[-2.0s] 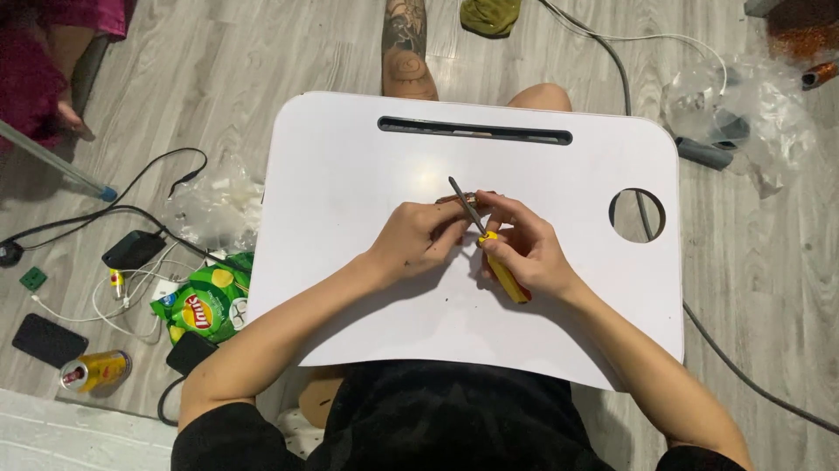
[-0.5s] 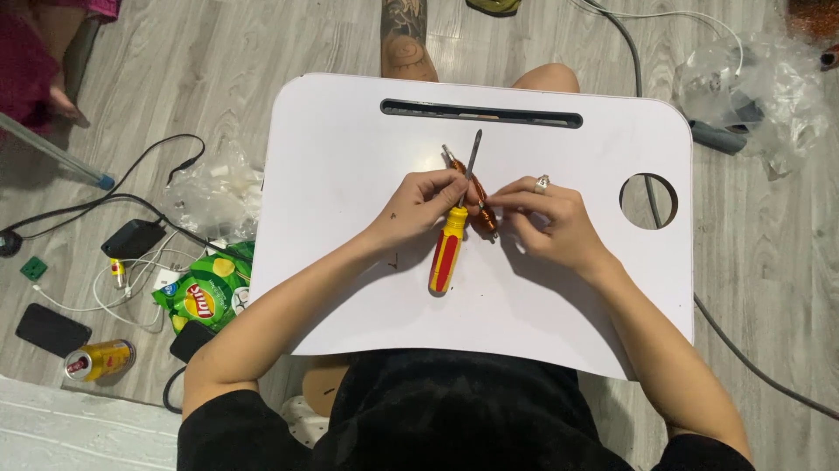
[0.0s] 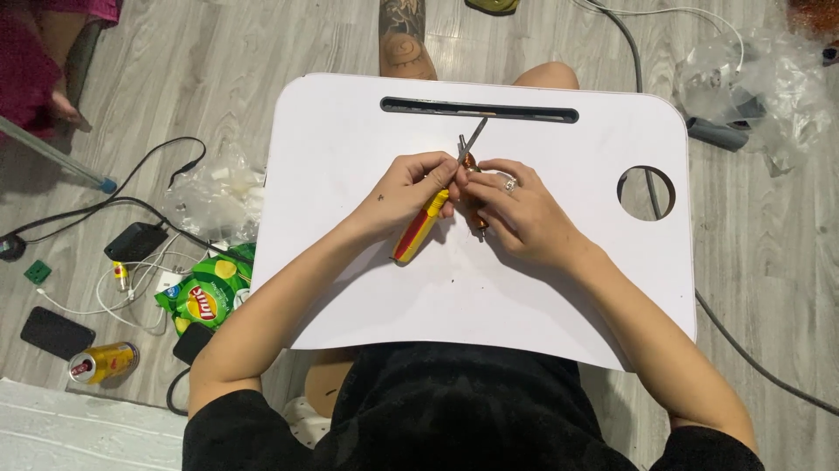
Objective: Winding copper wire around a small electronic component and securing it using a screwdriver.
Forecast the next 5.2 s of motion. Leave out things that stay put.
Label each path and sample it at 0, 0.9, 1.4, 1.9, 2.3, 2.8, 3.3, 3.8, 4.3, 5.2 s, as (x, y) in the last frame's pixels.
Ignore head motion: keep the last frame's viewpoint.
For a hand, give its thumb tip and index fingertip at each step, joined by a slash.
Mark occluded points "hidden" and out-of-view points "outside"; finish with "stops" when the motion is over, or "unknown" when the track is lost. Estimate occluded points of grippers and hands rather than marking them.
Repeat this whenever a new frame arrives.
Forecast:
yellow and red screwdriver: (438, 199) (421, 191) (434, 202) (443, 192) (439, 200) (445, 196) (446, 200) (438, 217) (424, 228) (422, 200)
copper-wound motor armature: (473, 191) (490, 233) (490, 233) (488, 240) (493, 246) (497, 244) (497, 246) (500, 249) stops
left hand: (452, 159)/(463, 186) (441, 156)/(449, 177) (454, 168)/(467, 189) (460, 180)/(470, 185) (466, 194)/(466, 182) (465, 198)/(467, 191) (466, 201)/(469, 189) (464, 222)/(466, 204) (455, 234)/(451, 206) (448, 194)/(451, 191)
right hand: (481, 208)/(460, 184) (521, 131)/(521, 102) (527, 152)/(519, 121) (473, 227)/(478, 227) (469, 207)/(469, 223) (467, 204)/(472, 210) (472, 207)/(472, 210) (474, 208)/(471, 218) (471, 214)/(466, 214) (468, 214)/(463, 216)

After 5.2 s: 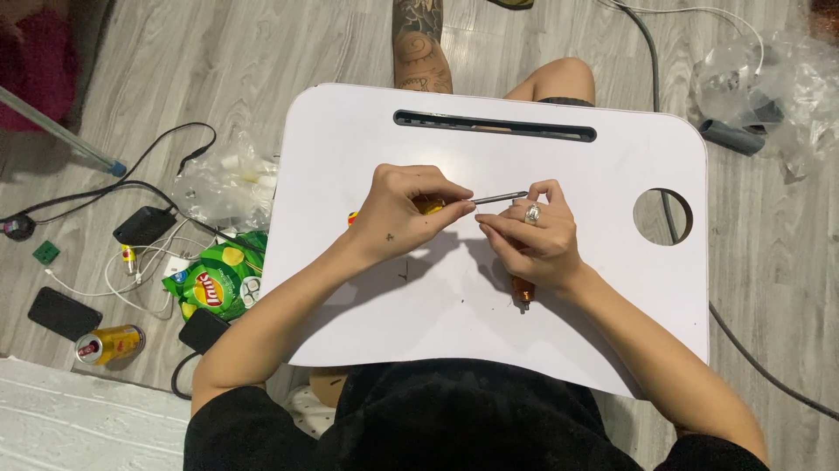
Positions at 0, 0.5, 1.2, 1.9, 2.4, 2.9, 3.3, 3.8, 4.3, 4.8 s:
yellow and red screwdriver: (438, 207) (432, 232) (443, 222) (424, 223) (434, 208) (439, 216) (438, 216) (436, 226) (433, 233) (434, 235)
left hand: (465, 201)/(469, 199) (466, 243)/(469, 221) (470, 222)/(475, 221) (457, 231)/(459, 230) (462, 204)/(470, 202) (462, 209)/(471, 217) (467, 214)/(468, 216) (467, 228)/(468, 231) (461, 241)/(466, 238) (466, 242)/(467, 240)
right hand: (485, 221)/(479, 223) (482, 219)/(488, 222) (481, 226)/(472, 225) (496, 211)/(491, 213) (482, 230)/(471, 229) (494, 210)/(487, 213) (494, 207)/(486, 211) (488, 209)/(485, 211) (494, 208)/(495, 211) (489, 210)/(492, 212)

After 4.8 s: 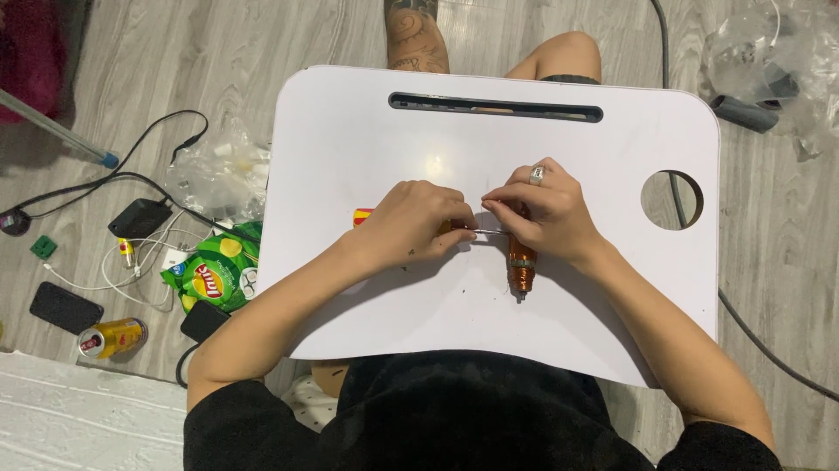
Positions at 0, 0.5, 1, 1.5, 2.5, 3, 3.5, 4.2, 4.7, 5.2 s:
yellow and red screwdriver: (433, 225) (433, 218) (425, 214) (439, 196) (430, 198) (424, 222) (439, 225) (424, 194) (433, 223) (422, 195)
copper-wound motor armature: (522, 253) (521, 254) (530, 237) (527, 243) (542, 257) (550, 264) (544, 266) (538, 265) stops
left hand: (465, 232)/(466, 229) (466, 216)/(467, 216) (455, 213)/(460, 210) (470, 190)/(476, 188) (462, 193)/(462, 196) (460, 230)/(458, 228) (480, 227)/(474, 229) (455, 183)/(451, 192) (469, 230)/(464, 227) (456, 188)/(451, 195)
right hand: (488, 199)/(491, 201) (480, 213)/(483, 215) (487, 206)/(486, 208) (480, 217)/(473, 215) (487, 221)/(476, 220) (492, 207)/(489, 209) (493, 220)/(486, 217) (493, 209)/(478, 200) (492, 215)/(500, 215) (486, 219)/(478, 210)

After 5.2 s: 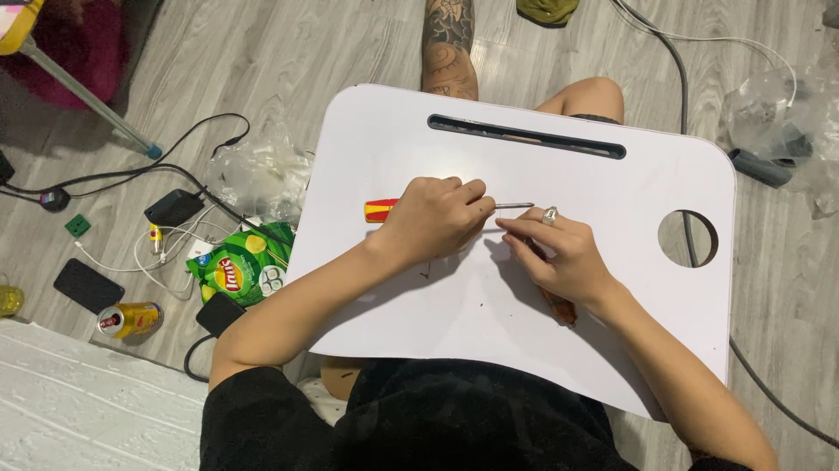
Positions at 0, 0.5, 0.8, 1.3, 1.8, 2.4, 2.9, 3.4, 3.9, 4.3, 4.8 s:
yellow and red screwdriver: (447, 208) (459, 192) (466, 192) (467, 212) (464, 233) (463, 217) (449, 221) (464, 231) (445, 206) (463, 220) (461, 221)
copper-wound motor armature: (551, 283) (537, 259) (514, 266) (518, 273) (548, 281) (566, 286) (555, 278) (547, 292) (549, 282) (552, 287) (554, 280)
left hand: (480, 205)/(475, 211) (490, 181)/(491, 180) (496, 181)/(501, 177) (499, 205)/(512, 200) (501, 243)/(508, 231) (498, 217)/(504, 212) (483, 218)/(493, 203) (499, 233)/(504, 233) (485, 201)/(483, 204) (493, 219)/(503, 216) (497, 225)/(495, 220)
right hand: (508, 236)/(500, 227) (532, 210)/(530, 190) (497, 227)/(488, 200) (495, 220)/(489, 220) (518, 208)/(517, 211) (509, 228)/(499, 224) (511, 221)/(506, 221) (517, 214)/(503, 214) (503, 232)/(492, 231) (500, 238)/(490, 237) (493, 240)/(489, 242)

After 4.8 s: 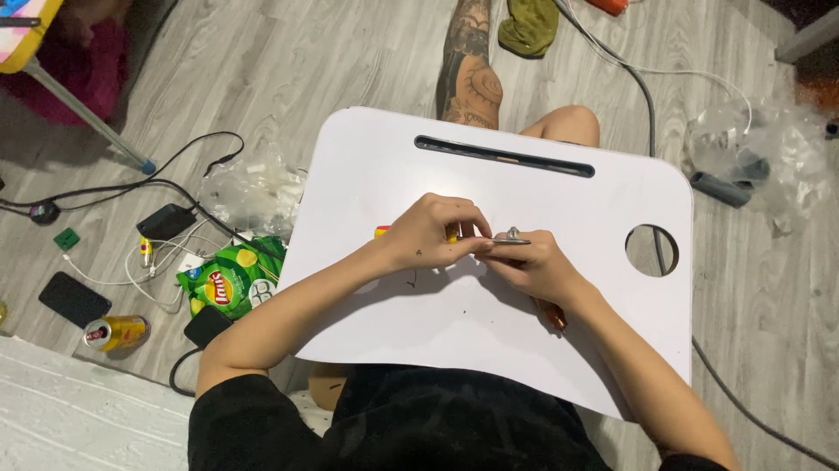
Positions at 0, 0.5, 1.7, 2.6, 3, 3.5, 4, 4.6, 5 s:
yellow and red screwdriver: (452, 237) (451, 253) (432, 235) (445, 229) (447, 235) (444, 242) (430, 219) (436, 234) (446, 229)
copper-wound motor armature: (541, 293) (528, 299) (493, 277) (502, 290) (505, 288) (506, 282) (498, 285) (509, 275) (509, 282)
left hand: (486, 241)/(485, 236) (485, 272)/(481, 262) (472, 253)/(480, 210) (481, 239)/(472, 235) (476, 249)/(468, 247) (476, 264)/(471, 262) (459, 220)/(458, 224) (467, 249)/(463, 248) (482, 239)/(474, 238)
right hand: (483, 255)/(479, 257) (488, 252)/(478, 254) (479, 250)/(479, 247) (482, 255)/(476, 265) (481, 248)/(477, 258) (484, 243)/(477, 250) (481, 249)/(469, 250) (497, 224)/(488, 227) (487, 241)/(479, 246)

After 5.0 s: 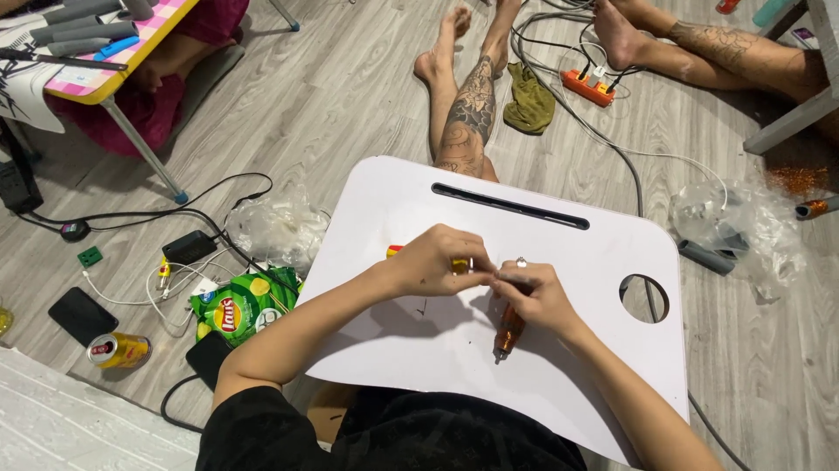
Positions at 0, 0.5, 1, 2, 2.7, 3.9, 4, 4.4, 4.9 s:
yellow and red screwdriver: (460, 266) (445, 248) (452, 278) (448, 260) (439, 264) (466, 274) (470, 277) (460, 283) (444, 272)
copper-wound motor armature: (511, 323) (513, 318) (526, 315) (536, 309) (527, 316) (516, 313) (518, 312) (521, 313) (535, 320)
left hand: (491, 278)/(484, 276) (470, 248)/(469, 255) (479, 291)/(474, 287) (475, 262)/(472, 264) (462, 270)/(463, 269) (493, 275)/(490, 279) (498, 281)/(494, 284) (486, 292)/(481, 291) (472, 278)/(472, 276)
right hand: (493, 284)/(485, 287) (495, 279)/(486, 274) (503, 274)/(504, 273) (495, 288)/(490, 285) (492, 288)/(486, 286) (497, 290)/(492, 282) (500, 283)/(495, 275) (505, 275)/(508, 281) (493, 291)/(493, 293)

